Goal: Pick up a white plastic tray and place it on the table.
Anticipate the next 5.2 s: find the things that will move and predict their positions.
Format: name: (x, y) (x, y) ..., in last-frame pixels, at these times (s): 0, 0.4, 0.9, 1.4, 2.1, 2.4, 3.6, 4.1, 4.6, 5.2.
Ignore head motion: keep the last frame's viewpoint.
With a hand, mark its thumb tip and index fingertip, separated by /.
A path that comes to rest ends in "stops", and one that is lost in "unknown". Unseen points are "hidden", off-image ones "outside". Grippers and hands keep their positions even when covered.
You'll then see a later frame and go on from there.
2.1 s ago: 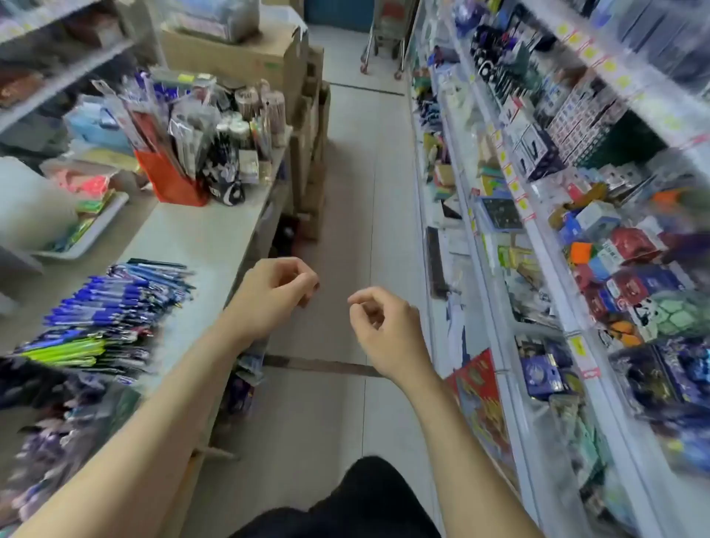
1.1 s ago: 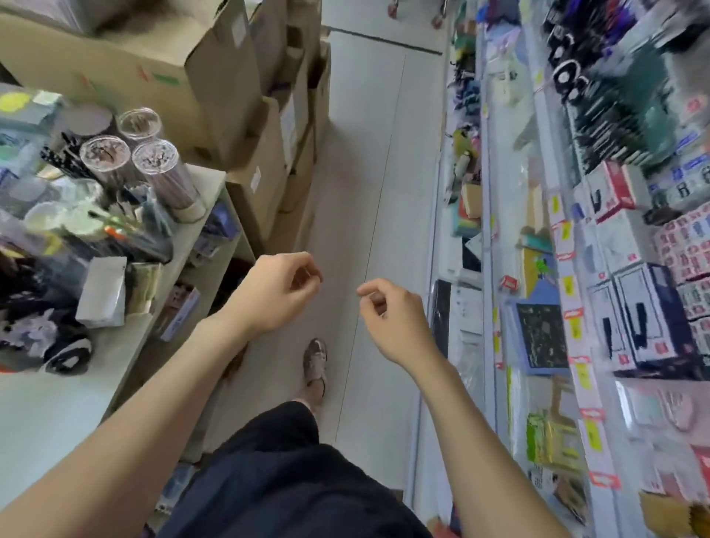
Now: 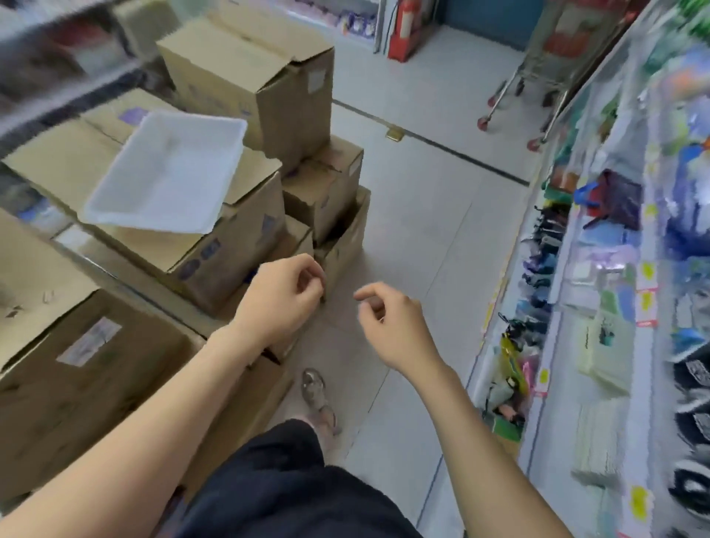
white plastic tray: (169, 172) (169, 172) (185, 165) (222, 185) (255, 226) (296, 296) outside hidden hidden hidden
left hand: (315, 279)/(324, 282) (226, 173)/(221, 164) (226, 179)/(235, 175) (211, 209)/(169, 199) (217, 259)/(180, 254) (266, 354)/(227, 350) unknown
right hand: (365, 304)/(354, 299) (285, 174)/(277, 175) (231, 151)/(233, 147) (250, 150)/(223, 123) (267, 177)/(243, 156) (293, 238)/(262, 219) outside unknown

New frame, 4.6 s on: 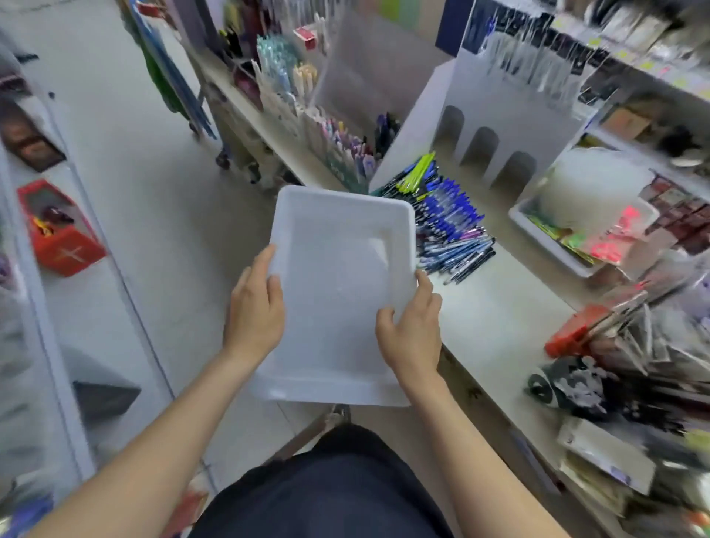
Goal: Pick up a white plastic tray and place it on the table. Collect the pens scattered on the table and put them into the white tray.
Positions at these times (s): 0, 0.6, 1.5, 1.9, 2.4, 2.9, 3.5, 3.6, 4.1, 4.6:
white plastic tray: (338, 295) (451, 258) (507, 297) (496, 289) (505, 290) stops
left hand: (269, 276)/(270, 246) (416, 224)/(423, 216) (456, 264)/(477, 264) (451, 260)/(464, 252) (449, 227)/(452, 231) (425, 202)/(432, 204) (428, 204)/(437, 207) (429, 205)/(441, 208) (429, 209)/(446, 208) (446, 203)/(456, 209)
right hand: (390, 307)/(419, 272) (465, 292)/(514, 286) (510, 322)/(548, 319) (498, 320)/(544, 320) (465, 259)/(464, 253) (444, 230)/(467, 243) (458, 229)/(486, 248) (457, 229)/(485, 248) (453, 234)/(465, 243) (481, 212)/(480, 217)

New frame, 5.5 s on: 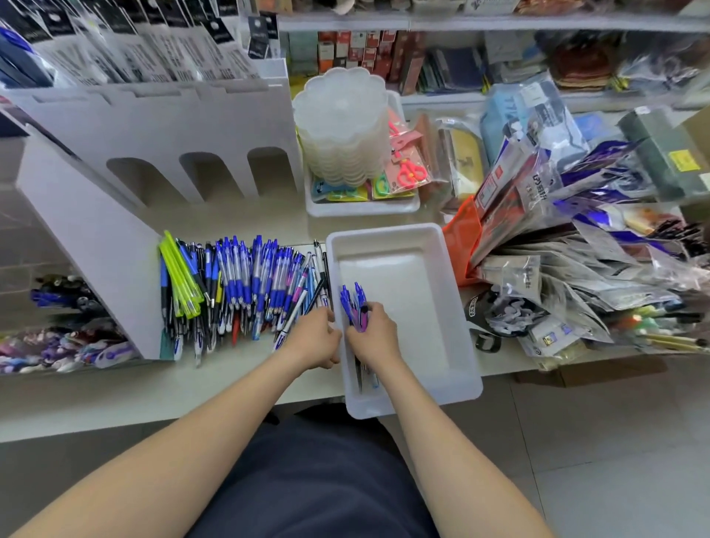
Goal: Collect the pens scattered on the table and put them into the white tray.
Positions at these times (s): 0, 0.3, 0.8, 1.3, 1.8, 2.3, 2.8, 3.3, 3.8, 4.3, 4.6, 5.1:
bunch of blue and pink pens: (358, 327) (360, 335) (362, 332) (363, 336) (365, 338) (365, 338) stops
left hand: (330, 333)/(334, 325) (324, 329)/(331, 328) (334, 316)/(333, 314) (335, 318)/(331, 311) (336, 316)/(331, 310) (337, 317)/(332, 309) (337, 317)/(330, 316) stops
right hand: (354, 331)/(359, 316) (365, 343)/(384, 347) (382, 321)/(370, 304) (365, 308)/(346, 280) (372, 316)/(351, 299) (369, 320)/(347, 297) (364, 333)/(363, 317) (384, 320)/(386, 309) (396, 329)/(390, 315) (377, 329)/(363, 307) (384, 334)/(388, 319) (395, 331)/(389, 329)

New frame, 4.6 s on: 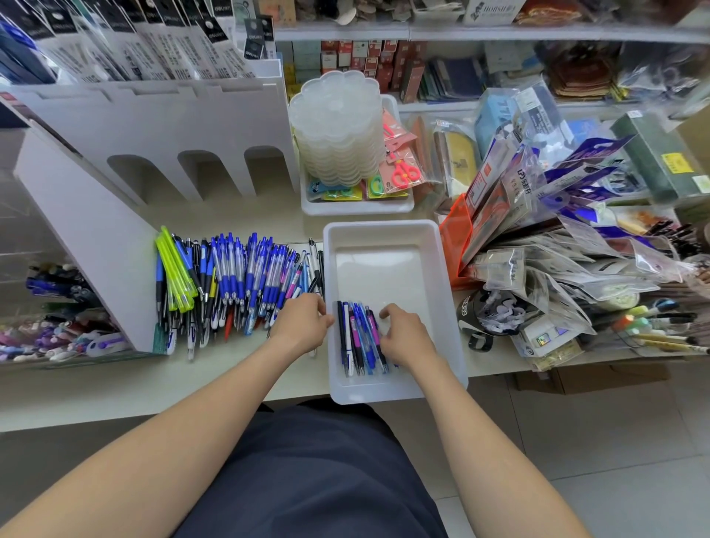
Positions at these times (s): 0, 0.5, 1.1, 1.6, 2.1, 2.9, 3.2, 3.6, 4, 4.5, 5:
bunch of blue and white pens: hidden hidden (287, 285) (281, 284) (287, 289) (283, 289) (281, 287) (280, 285) (319, 253) (381, 301) (364, 323)
left hand: (330, 314)/(323, 315) (326, 311)/(321, 316) (241, 308)/(248, 294) (229, 306)/(239, 287) (242, 287)/(258, 275) (238, 282)/(253, 280) (239, 285)/(254, 283) (238, 289)/(253, 288) (248, 277)/(261, 276) (335, 313)/(330, 286) (335, 321)/(335, 287)
right hand: (377, 332)/(381, 318) (387, 328)/(382, 327) (281, 323)/(311, 285) (277, 283)/(317, 268) (272, 267)/(309, 272) (278, 273)/(293, 260) (274, 270)/(279, 260) (275, 262)/(282, 268) (317, 231)/(318, 231) (366, 285)/(373, 285) (352, 326)/(371, 304)

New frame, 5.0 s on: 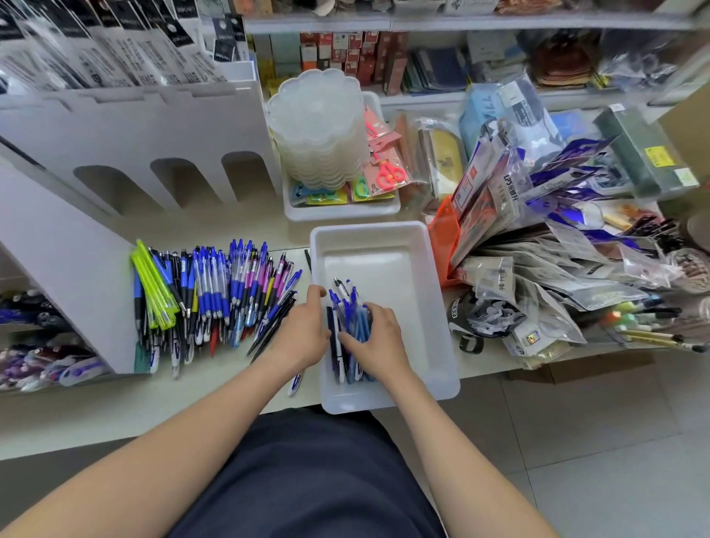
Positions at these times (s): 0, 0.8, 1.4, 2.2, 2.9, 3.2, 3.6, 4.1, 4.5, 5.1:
bunch of blue and white pens: (354, 331) (365, 332) (359, 336) (366, 336) (367, 338) (363, 338) (360, 342) (366, 341) (364, 340) (373, 339)
left hand: (324, 330)/(323, 295) (326, 331)/(324, 297) (330, 332)/(309, 270) (328, 336)/(312, 272) (328, 334)/(313, 272) (328, 335)/(312, 273) (327, 335)/(312, 274) (327, 335)/(312, 274) (329, 331)/(311, 275) (242, 336)/(242, 338)
right hand: (342, 335)/(361, 310) (394, 329)/(392, 312) (365, 297)/(344, 273) (363, 293)/(365, 300) (382, 305)/(385, 308) (367, 300)/(362, 282) (349, 305)/(346, 307) (392, 322)/(390, 297) (393, 328)/(392, 312) (292, 335)/(293, 343)

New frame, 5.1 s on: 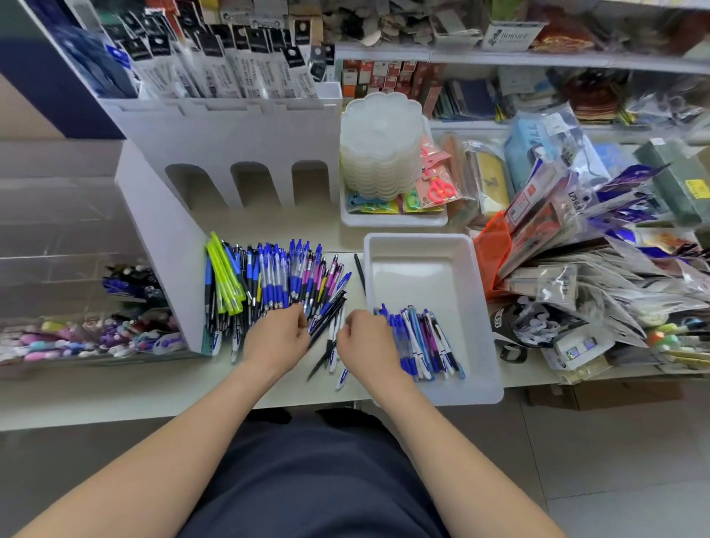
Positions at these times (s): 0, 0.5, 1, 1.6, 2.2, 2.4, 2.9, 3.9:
bunch of black, white and yellow pens: (332, 331) (332, 318) (339, 298) (330, 306) (335, 307) (336, 312) (363, 336) (446, 336)
left hand: (302, 327)/(302, 329) (280, 332)/(284, 334) (265, 326)/(270, 315) (274, 321)/(276, 310) (287, 313)/(288, 307) (302, 298)/(307, 296) (340, 271)/(340, 265) (390, 343)/(406, 313)
right hand: (350, 329)/(350, 337) (329, 354)/(356, 325) (315, 317)/(352, 310) (328, 339)/(346, 325) (330, 333)/(348, 328) (331, 332)/(348, 332) (356, 352)/(353, 341) (445, 344)/(458, 337)

